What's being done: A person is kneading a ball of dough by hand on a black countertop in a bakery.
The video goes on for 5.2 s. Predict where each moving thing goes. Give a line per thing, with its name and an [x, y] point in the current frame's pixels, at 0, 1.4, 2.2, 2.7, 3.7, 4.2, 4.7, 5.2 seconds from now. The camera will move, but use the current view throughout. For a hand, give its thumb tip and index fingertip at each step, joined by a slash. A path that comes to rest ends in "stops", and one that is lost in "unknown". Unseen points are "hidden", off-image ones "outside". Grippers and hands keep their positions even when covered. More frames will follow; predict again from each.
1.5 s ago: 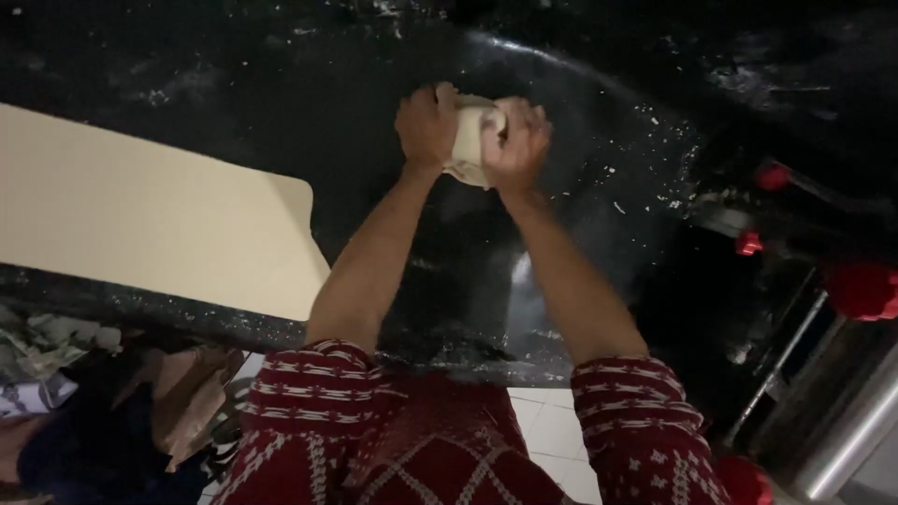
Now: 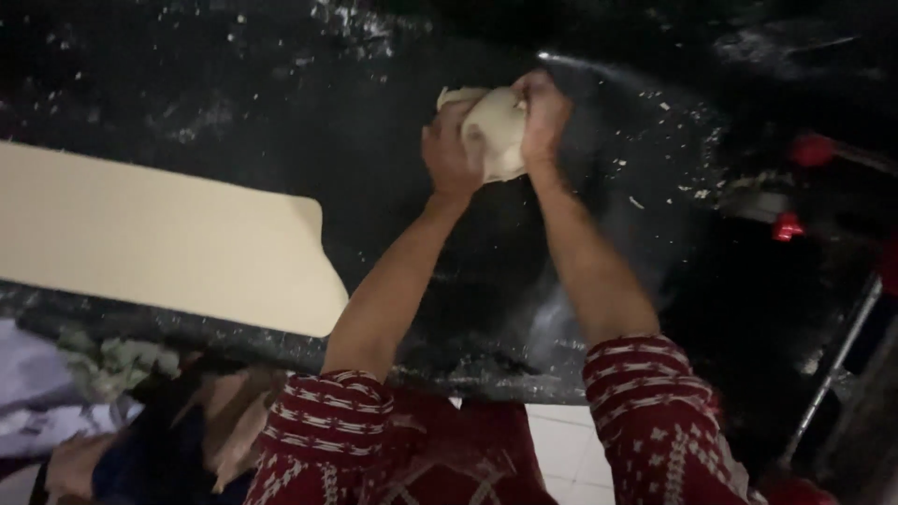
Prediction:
ball of pale dough: [491, 133] [474, 196] [469, 202] [479, 197] [486, 234] [499, 223] [497, 203] [503, 198]
left hand: [474, 123]/[477, 102] [455, 174]/[447, 182] [432, 176]/[406, 142] [440, 162]/[449, 184] [455, 209]/[430, 178] [484, 168]/[469, 162] [478, 132]/[477, 154] [470, 129]/[475, 146]
right hand: [527, 89]/[517, 88] [482, 156]/[489, 159] [468, 186]/[502, 159] [495, 156]/[505, 155] [506, 262]/[510, 248] [511, 250]/[528, 249] [504, 178]/[518, 171] [540, 157]/[529, 180]

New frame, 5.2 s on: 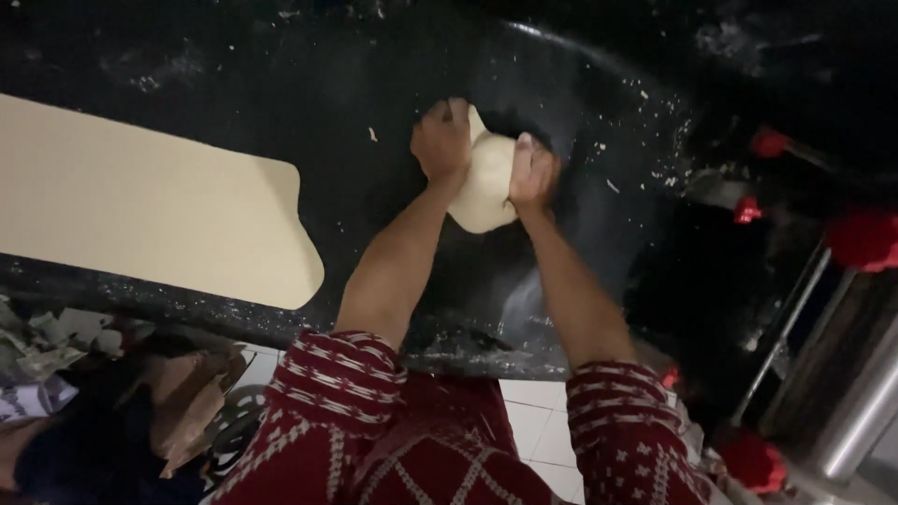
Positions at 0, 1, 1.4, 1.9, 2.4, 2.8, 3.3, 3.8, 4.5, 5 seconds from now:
ball of pale dough: [484, 178] [440, 261] [429, 244] [435, 219] [444, 238] [495, 257] [491, 245] [463, 228] [470, 209] [453, 214]
left hand: [455, 106]/[458, 125] [441, 227]/[412, 212] [415, 203]/[407, 215] [410, 172]/[401, 188] [429, 176]/[415, 200] [515, 269]/[503, 246] [489, 214]/[479, 219] [456, 163]/[443, 182] [459, 168]/[458, 156] [463, 158]/[454, 159]
right hand: [524, 139]/[511, 162] [421, 281]/[473, 220] [412, 284]/[426, 205] [416, 239]/[440, 193] [448, 257]/[474, 223] [491, 274]/[493, 232] [486, 263]/[489, 216] [472, 240]/[485, 194] [469, 200]/[491, 173] [478, 200]/[487, 175]

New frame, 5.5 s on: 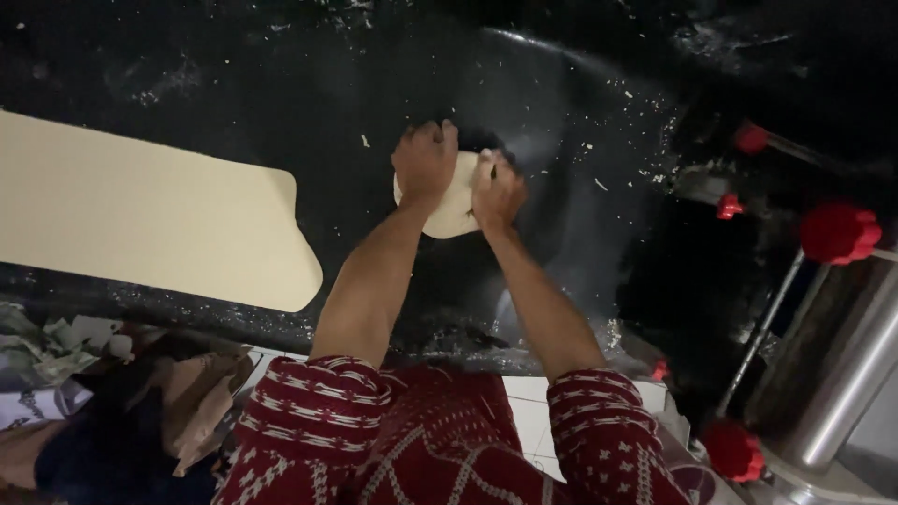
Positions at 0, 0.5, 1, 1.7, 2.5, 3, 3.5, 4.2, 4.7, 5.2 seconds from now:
ball of pale dough: [452, 194] [447, 171] [445, 163] [466, 143] [450, 130] [463, 112] [465, 102] [451, 91] [449, 75] [451, 116]
left hand: [445, 126]/[441, 149] [434, 87]/[436, 123] [429, 88]/[432, 111] [439, 112]/[445, 104] [414, 63]/[411, 59] [429, 91]/[425, 67] [434, 54]/[431, 57] [416, 21]/[413, 33] [416, 23]/[402, 19] [396, 80]/[398, 75]
right hand: [482, 153]/[487, 160] [481, 160]/[488, 143] [471, 148]/[457, 140] [484, 82]/[472, 119] [441, 89]/[458, 88] [458, 53]/[467, 61] [478, 30]/[477, 46] [426, 74]/[451, 44] [467, 28]/[484, 11] [475, 69]/[476, 78]

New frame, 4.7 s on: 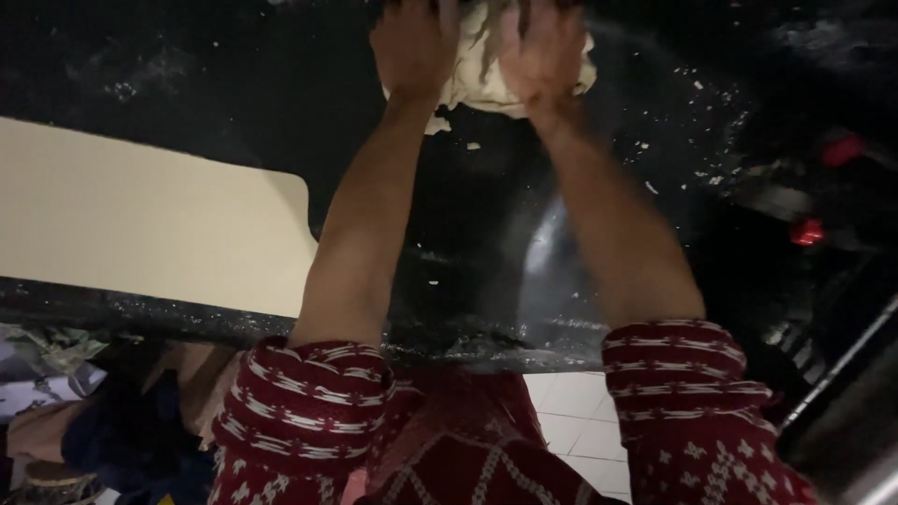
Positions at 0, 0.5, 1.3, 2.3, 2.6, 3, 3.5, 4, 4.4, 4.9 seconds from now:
ball of pale dough: [484, 59] [488, 115] [482, 260] [495, 232] [494, 219] [493, 217] [469, 262] [460, 244] [466, 234] [475, 239]
left hand: outside [425, 74]/[425, 63] [468, 312]/[448, 248] [500, 264]/[484, 198] [503, 236]/[480, 169] [511, 248]/[465, 187] [481, 241]/[425, 210] [444, 192]/[432, 186] [430, 178]/[432, 189] [462, 211]/[427, 183]
right hand: [511, 2]/outside [523, 62]/[520, 67] [495, 229]/[485, 226] [495, 192]/[499, 171] [495, 148]/[503, 147] [508, 190]/[511, 174] [511, 248]/[510, 236] [484, 216]/[483, 217] [485, 184]/[484, 197] [497, 227]/[516, 211]

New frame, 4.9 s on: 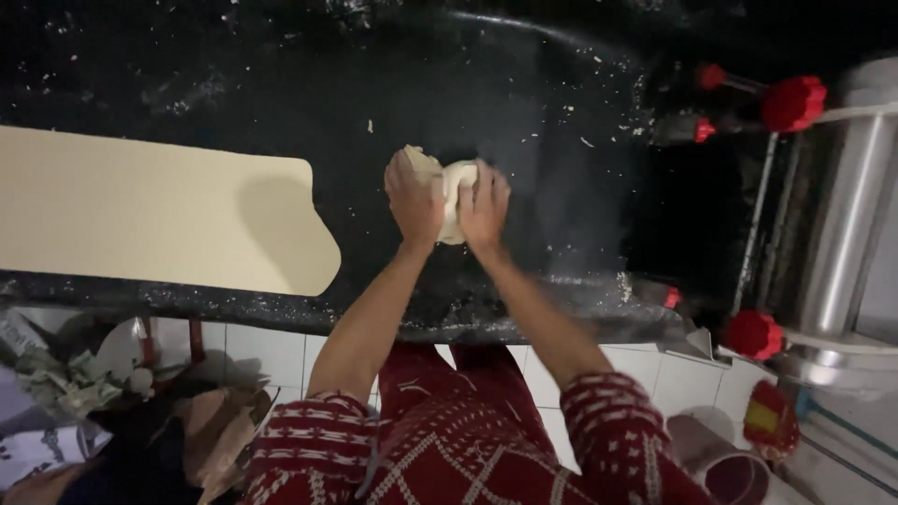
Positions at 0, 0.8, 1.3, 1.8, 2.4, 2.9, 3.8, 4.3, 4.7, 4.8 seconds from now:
ball of pale dough: [448, 195] [447, 195] [450, 204] [437, 217] [438, 218] [438, 227] [439, 224] [442, 225] stops
left hand: [435, 174]/[404, 154] [448, 171]/[430, 163] [422, 180]/[415, 187] [438, 200]/[431, 177] [428, 187]/[423, 191] [415, 196]/[408, 197] [435, 181]/[429, 191] [415, 178]/[415, 190] [429, 196]/[426, 174] [436, 195]/[432, 172]
right hand: [462, 178]/[476, 163] [460, 178]/[481, 163] [462, 161]/[463, 163] [444, 206]/[449, 185] [459, 190]/[459, 190] [450, 199]/[459, 175] [451, 196]/[465, 183] [443, 190]/[460, 185] [450, 203]/[468, 184] [456, 202]/[465, 193]

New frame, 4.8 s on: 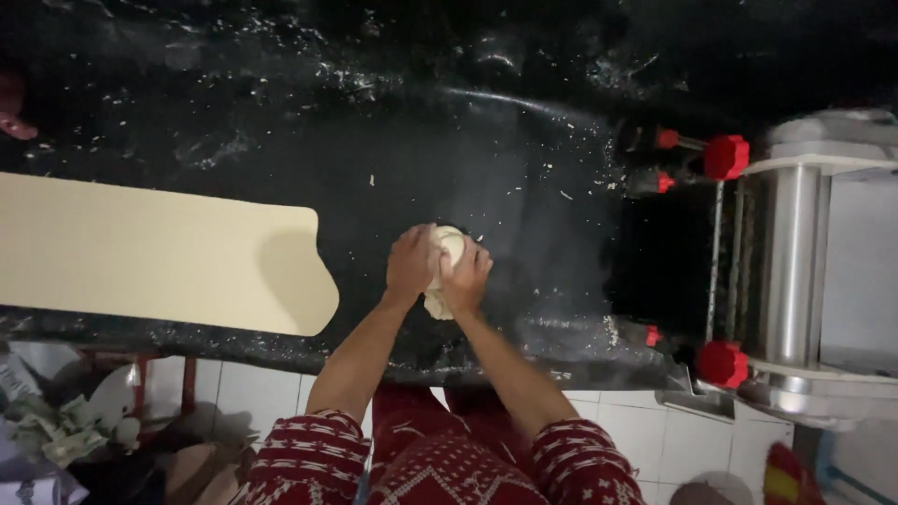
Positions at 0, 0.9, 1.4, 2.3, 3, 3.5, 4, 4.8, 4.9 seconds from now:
ball of pale dough: [443, 269] [439, 265] [443, 265] [445, 262] [446, 262] [450, 258] [450, 256] [439, 250] [440, 250]
left hand: [433, 244]/[430, 223] [429, 228]/[423, 235] [415, 252]/[405, 238] [432, 230]/[427, 238] [415, 251]/[409, 237] [440, 227]/[436, 231] [433, 219]/[430, 234] [450, 238]/[438, 198] [452, 236]/[440, 196]
right hand: [451, 249]/[460, 242] [466, 238]/[465, 247] [442, 233]/[457, 217] [464, 226]/[466, 239] [438, 238]/[472, 217] [452, 233]/[480, 208] [461, 225]/[471, 208] [455, 241]/[464, 219] [458, 238]/[462, 221]

